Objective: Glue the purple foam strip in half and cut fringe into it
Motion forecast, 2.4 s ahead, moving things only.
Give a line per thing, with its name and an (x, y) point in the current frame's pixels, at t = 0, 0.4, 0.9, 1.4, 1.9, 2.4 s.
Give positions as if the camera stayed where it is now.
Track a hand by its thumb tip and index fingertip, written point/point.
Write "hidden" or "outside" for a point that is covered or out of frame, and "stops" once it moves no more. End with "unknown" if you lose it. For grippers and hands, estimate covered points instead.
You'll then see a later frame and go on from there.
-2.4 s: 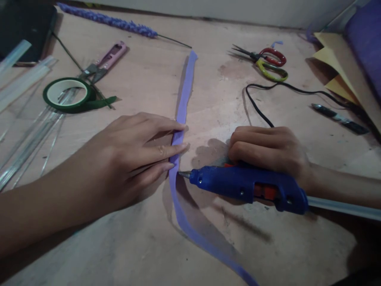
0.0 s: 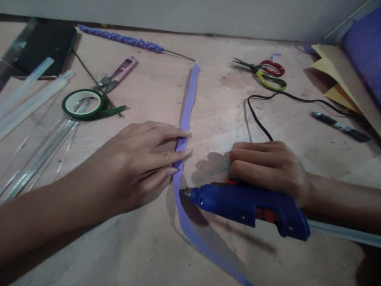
blue hot glue gun: (250, 207) (251, 211) (250, 212) (311, 141) (300, 98) (300, 98)
purple foam strip: (178, 171) (178, 172) (178, 173) (178, 173) (177, 168) (168, 170)
left hand: (174, 160)/(194, 156) (175, 160)/(194, 156) (176, 161)/(193, 156) (175, 162)/(194, 157) (172, 163)/(183, 158) (170, 166)/(160, 177)
right hand: (228, 182)/(239, 191) (225, 185)/(236, 194) (227, 189)/(234, 194) (313, 131)/(312, 116) (282, 146)/(274, 136) (252, 177)/(242, 185)

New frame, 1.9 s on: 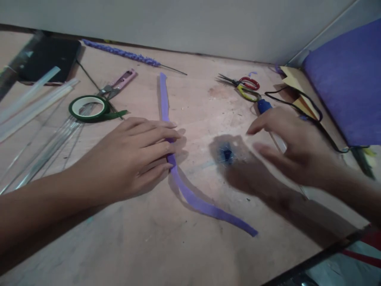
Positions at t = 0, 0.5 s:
left hand: (168, 159)/(178, 155) (167, 160)/(158, 169)
right hand: (256, 143)/(250, 137) (234, 169)/(225, 175)

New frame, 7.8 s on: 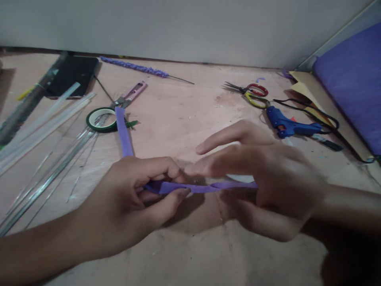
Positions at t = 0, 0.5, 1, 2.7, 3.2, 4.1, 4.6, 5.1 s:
purple foam strip: (167, 188) (165, 187) (169, 195) (190, 201) (188, 200) (190, 195) (189, 164) (186, 171)
left hand: (184, 186)/(179, 203) (180, 186)/(177, 199) (184, 191)/(173, 210) unknown
right hand: (224, 184)/(203, 183) (224, 181)/(207, 195) (196, 190)/(198, 191) (201, 196)/(203, 204) (198, 196)/(200, 200) (197, 197)/(202, 195) (230, 165)/(226, 168) (252, 163)/(277, 173)

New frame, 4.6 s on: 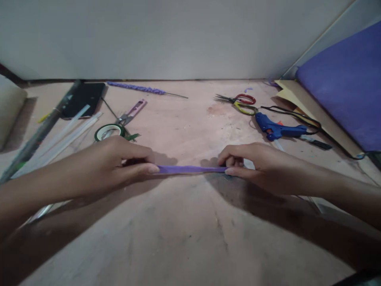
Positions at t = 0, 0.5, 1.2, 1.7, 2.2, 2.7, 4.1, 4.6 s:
purple foam strip: (185, 169) (181, 175) (177, 176) (180, 169) (181, 194) (206, 183) (193, 180) (176, 185)
left hand: (164, 162)/(149, 165) (123, 170)/(112, 198) (93, 161)/(140, 180) unknown
right hand: (223, 169)/(220, 172) (241, 166)/(268, 174) (243, 163)/(258, 170) (249, 156)/(265, 174) (233, 189)/(237, 196) (240, 181)/(235, 186) (245, 164)/(260, 177) (244, 159)/(254, 170)

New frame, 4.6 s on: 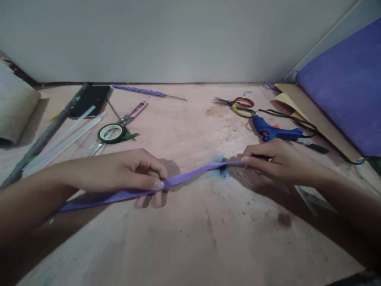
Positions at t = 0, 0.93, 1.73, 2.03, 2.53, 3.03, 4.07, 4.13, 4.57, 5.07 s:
purple foam strip: (170, 183) (178, 164) (164, 143) (165, 149) (163, 145) (164, 149) (155, 160) (155, 160) (165, 188) (137, 157)
red and yellow handled scissors: (236, 105) (224, 91) (199, 166) (195, 169) (195, 170) (194, 173) (193, 176) (195, 171) (197, 161) (222, 137)
left hand: (170, 189)/(167, 206) (181, 163)/(178, 176) (159, 150)/(164, 163) (162, 154)/(168, 169) (162, 148)/(168, 164) (166, 153)/(171, 166) (169, 155)/(171, 173) (169, 156)/(169, 175) (184, 189)/(188, 166) unknown
right hand: (236, 160)/(248, 172) (219, 99)/(222, 94) (169, 200)/(196, 175) (158, 202)/(197, 180) (155, 199)/(201, 181) (159, 209)/(192, 188) (157, 199)/(198, 186) (159, 194)/(202, 181) (170, 192)/(198, 170) (180, 163)/(211, 148)

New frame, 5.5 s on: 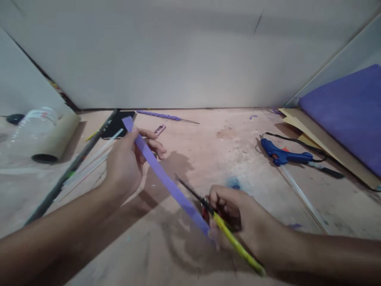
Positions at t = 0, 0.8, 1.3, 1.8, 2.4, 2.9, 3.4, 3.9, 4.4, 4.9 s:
purple foam strip: (167, 181) (204, 207) (210, 222) (203, 202) (200, 196) (185, 171) (190, 173) (183, 173) (182, 167) (171, 156)
red and yellow handled scissors: (215, 216) (221, 176) (217, 183) (214, 202) (218, 189) (225, 184) (225, 183) (225, 184) (228, 184) (218, 188)
left hand: (137, 128)/(154, 138) (182, 156)/(181, 179) (197, 178)/(188, 190) (199, 180)/(193, 209) (177, 151)/(172, 174) (153, 126)/(162, 134) (196, 171)/(187, 180) (218, 192)/(207, 202) (206, 182)/(202, 210) (198, 178)/(193, 198)
right hand: (200, 248)/(218, 222) (208, 185)/(212, 187) (202, 196)/(212, 194) (192, 221)/(207, 212) (192, 227)/(211, 199) (200, 206)/(215, 202) (199, 208)/(213, 202) (199, 216)/(214, 205) (205, 207)/(214, 207) (199, 215)/(219, 204)

